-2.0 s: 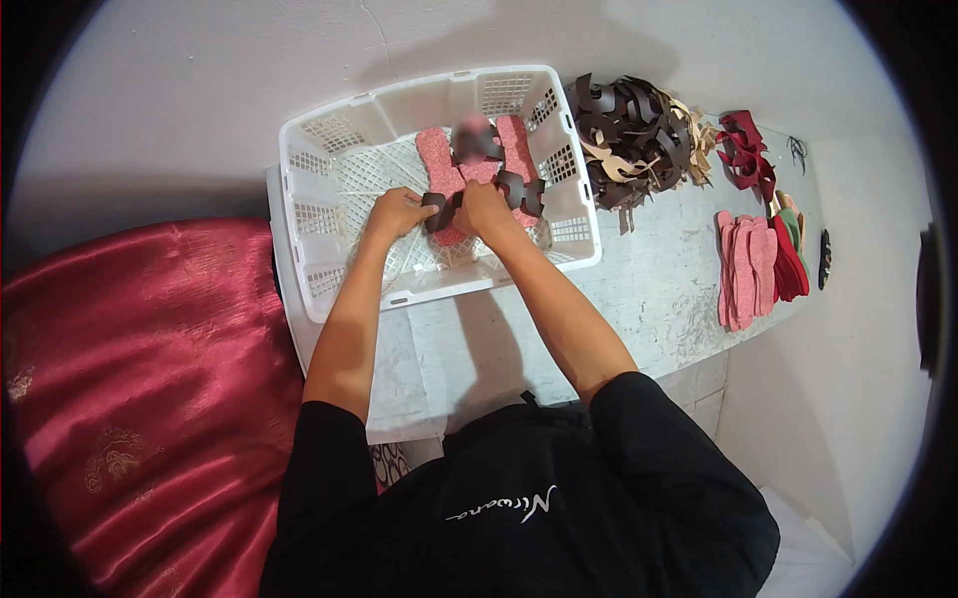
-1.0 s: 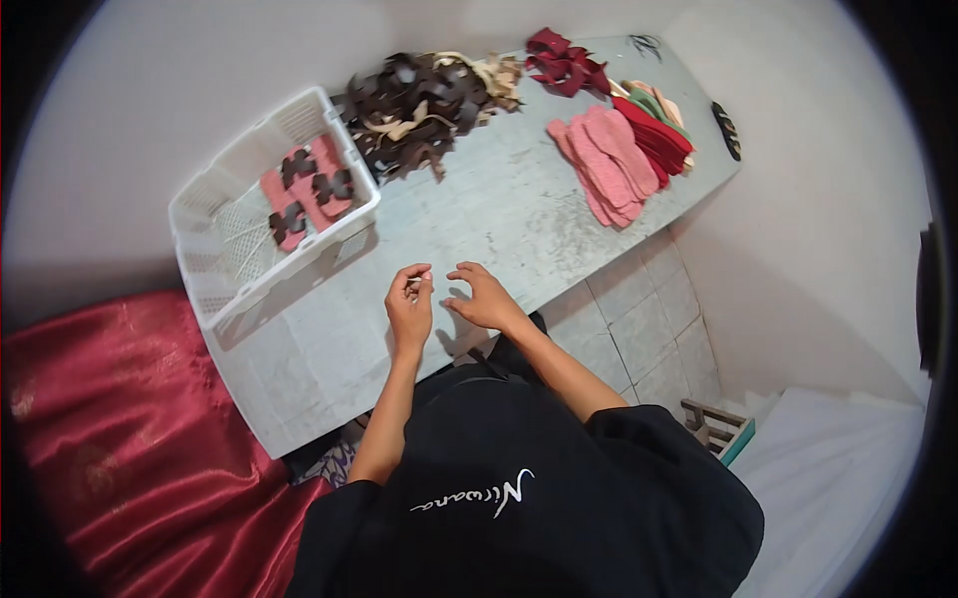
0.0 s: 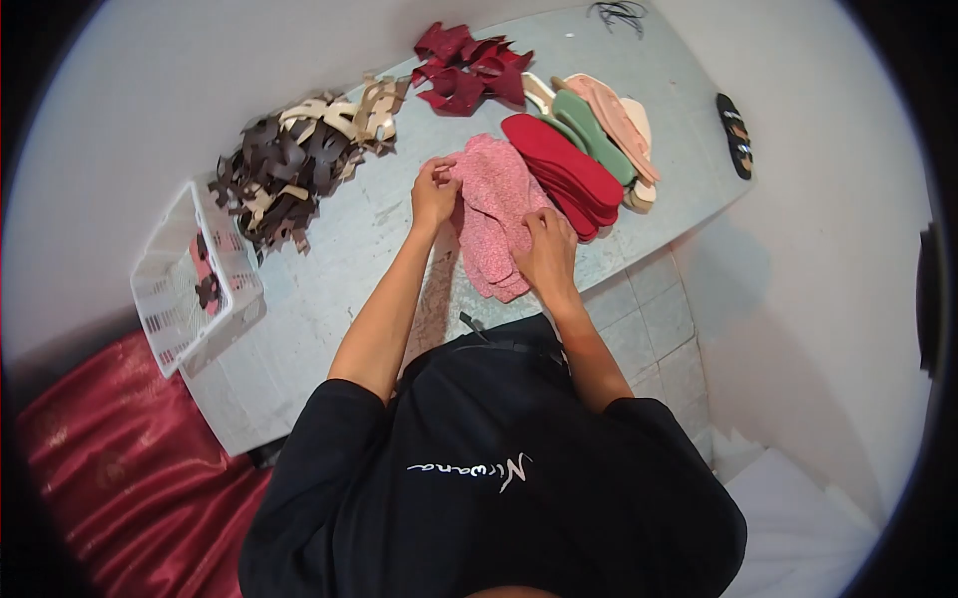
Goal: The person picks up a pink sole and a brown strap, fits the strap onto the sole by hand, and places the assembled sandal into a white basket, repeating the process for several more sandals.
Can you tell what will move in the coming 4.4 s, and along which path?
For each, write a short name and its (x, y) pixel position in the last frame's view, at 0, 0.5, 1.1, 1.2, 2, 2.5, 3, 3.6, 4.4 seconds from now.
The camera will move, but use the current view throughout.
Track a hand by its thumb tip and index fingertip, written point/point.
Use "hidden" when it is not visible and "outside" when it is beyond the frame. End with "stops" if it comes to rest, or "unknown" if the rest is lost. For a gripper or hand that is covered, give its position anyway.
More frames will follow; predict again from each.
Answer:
pink speckled sole: (491, 217) (392, 260) (343, 299) (351, 294) stops
dark brown H-shaped strap: hidden hidden hidden hidden hidden (288, 223) (269, 225) (293, 303) (298, 301)
left hand: (458, 182)/(452, 163) (351, 282)/(341, 268) (320, 333)/(302, 314) (330, 333)/(314, 307) (308, 297)/(299, 282) (280, 220)/(274, 214) (258, 225)/(259, 219) (259, 299)/(285, 278) (276, 313)/(279, 298)
right hand: (520, 247)/(527, 220) (427, 267)/(419, 243) (362, 308)/(351, 287) (349, 325)/(337, 303) (332, 277)/(333, 272) (298, 223)/(297, 223) (267, 205)/(270, 199) (313, 309)/(314, 302) (322, 309)/(340, 292)

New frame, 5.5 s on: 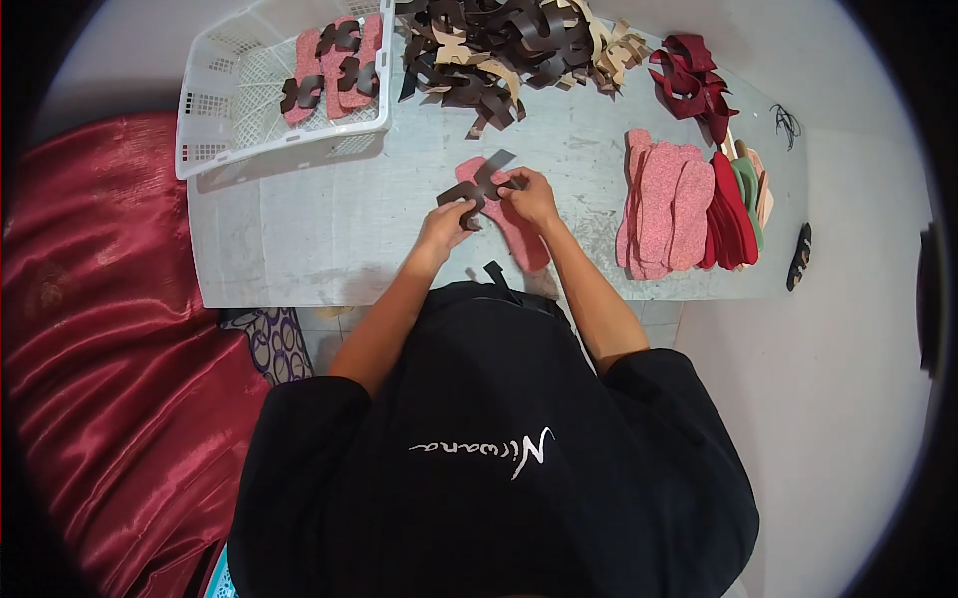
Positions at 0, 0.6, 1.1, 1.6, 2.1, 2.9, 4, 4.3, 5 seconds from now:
pink speckled sole: (506, 217) (487, 223) (488, 215) (494, 211) (494, 208) (497, 213) (480, 266) (383, 241) (257, 76)
dark brown H-shaped strap: (482, 190) (488, 183) (487, 171) (496, 175) (498, 171) (498, 176) (473, 236) (364, 202) (244, 53)
left hand: (471, 203)/(472, 207) (489, 197)/(490, 188) (495, 192)/(492, 176) (501, 196)/(494, 177) (491, 189)/(486, 177) (495, 191)/(474, 164) (469, 237)/(468, 227) (367, 201)/(365, 188) (247, 53)/(245, 51)
right hand: (495, 195)/(503, 175) (507, 199)/(509, 189) (507, 198)/(512, 187) (511, 195)/(511, 188) (513, 193)/(514, 182) (514, 196)/(521, 172) (482, 237)/(477, 230) (375, 219)/(377, 214) (247, 49)/(249, 52)

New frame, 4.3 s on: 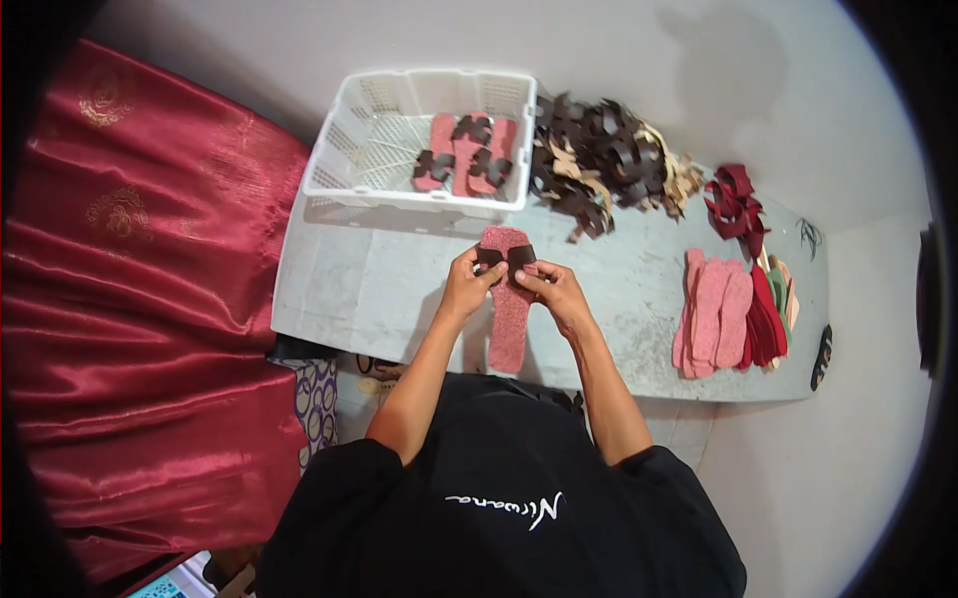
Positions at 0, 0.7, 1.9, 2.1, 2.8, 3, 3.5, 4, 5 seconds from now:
pink speckled sole: (509, 302) (398, 133) (413, 149) (415, 152) (415, 153) (417, 156) (409, 154) stops
dark brown H-shaped strap: (506, 263) (399, 113) (418, 129) stops
left hand: (506, 264)/(504, 254) (396, 112)/(393, 109) (413, 120)/(407, 129) (409, 116)/(407, 129) (403, 118)/(403, 126) (407, 123)/(407, 131) (402, 124)/(400, 130) (403, 121)/(400, 125) (407, 129)/(404, 126)
right hand: (517, 276)/(516, 275) (402, 108)/(403, 110) (426, 129)/(435, 136) (427, 133)/(437, 139) (425, 130)/(429, 129) (427, 129)/(435, 129) (421, 133)/(428, 130) (429, 132)/(435, 129) (427, 135)/(431, 121)

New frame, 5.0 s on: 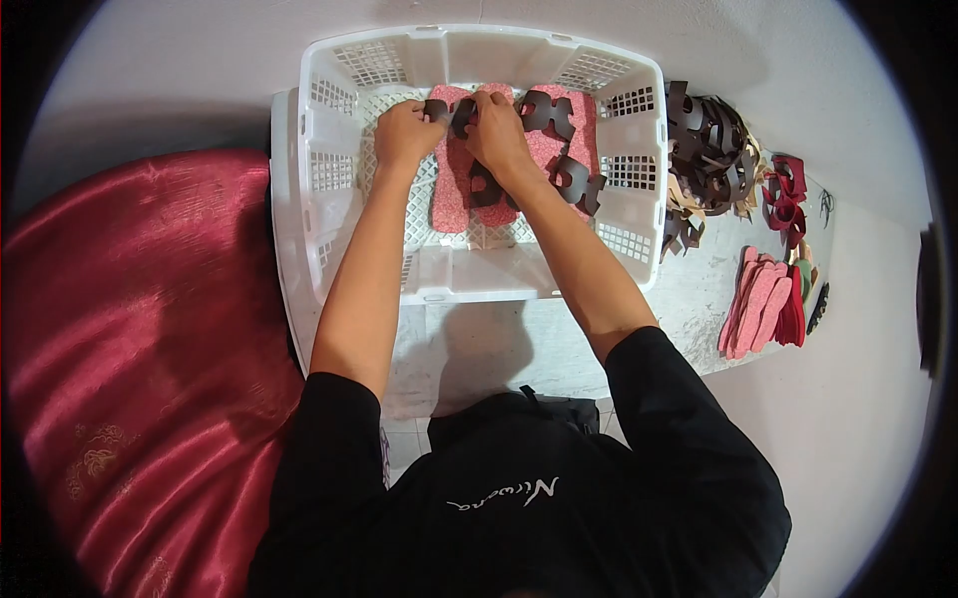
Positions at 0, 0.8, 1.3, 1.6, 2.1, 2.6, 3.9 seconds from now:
left hand: (439, 122)/(426, 111) (436, 137)/(438, 106) (441, 180)/(444, 142) (438, 173)/(439, 136) (457, 164)/(457, 144) (648, 366)/(650, 357) (737, 289)/(734, 280)
right hand: (475, 130)/(478, 104) (471, 134)/(467, 113) (477, 164)/(478, 143) (469, 160)/(469, 136) (512, 190)/(499, 158) (658, 390)/(662, 375) (753, 342)/(763, 325)

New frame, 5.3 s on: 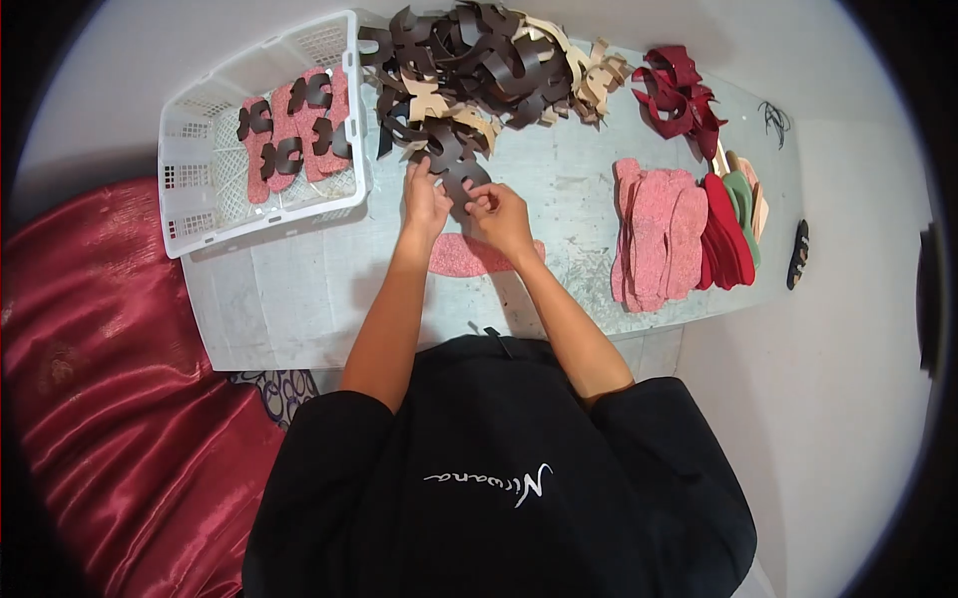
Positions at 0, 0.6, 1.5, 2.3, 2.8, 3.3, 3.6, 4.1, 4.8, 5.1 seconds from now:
pink speckled sole: (485, 256) (489, 262) (508, 308) (525, 328) (515, 323) (527, 334) (515, 326) (508, 325) (494, 320) (497, 323)
dark brown H-shaped strap: (454, 167) (458, 257) (477, 282) (517, 273) (509, 266) (522, 254) (516, 266) (505, 267) (478, 264) (484, 267)
left hand: (430, 158)/(433, 157) (456, 259)/(442, 253) (482, 253)/(481, 247) (490, 321)/(518, 292) (493, 286)/(515, 266) (480, 337)/(528, 294) (517, 288)/(520, 277) (517, 291)/(510, 268) (500, 287)/(489, 266) (503, 289)/(494, 265)
right hand: (473, 201)/(477, 191) (464, 259)/(474, 253) (491, 267)/(499, 257) (541, 256)/(544, 262) (530, 266)/(543, 267) (548, 258)/(554, 265) (540, 266)/(544, 274) (533, 269)/(538, 269) (516, 279)/(521, 256) (516, 286)/(516, 261)

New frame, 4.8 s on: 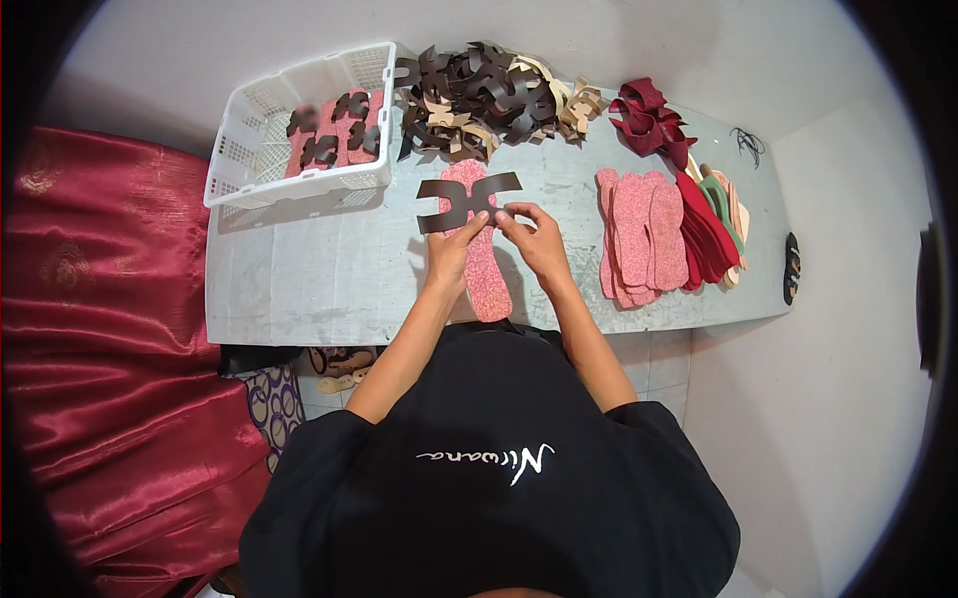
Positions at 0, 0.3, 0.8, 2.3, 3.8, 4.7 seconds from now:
pink speckled sole: (479, 242) (481, 243) (483, 246) (510, 235) (496, 241) (496, 246)
dark brown H-shaped strap: (469, 203) (474, 204) (480, 207) (515, 191) (498, 199) (492, 208)
right hand: (501, 217)/(507, 210) (499, 218)/(502, 207) (501, 223)/(501, 216) (528, 208)/(530, 204) (508, 217)/(513, 214) (505, 219)/(507, 199)

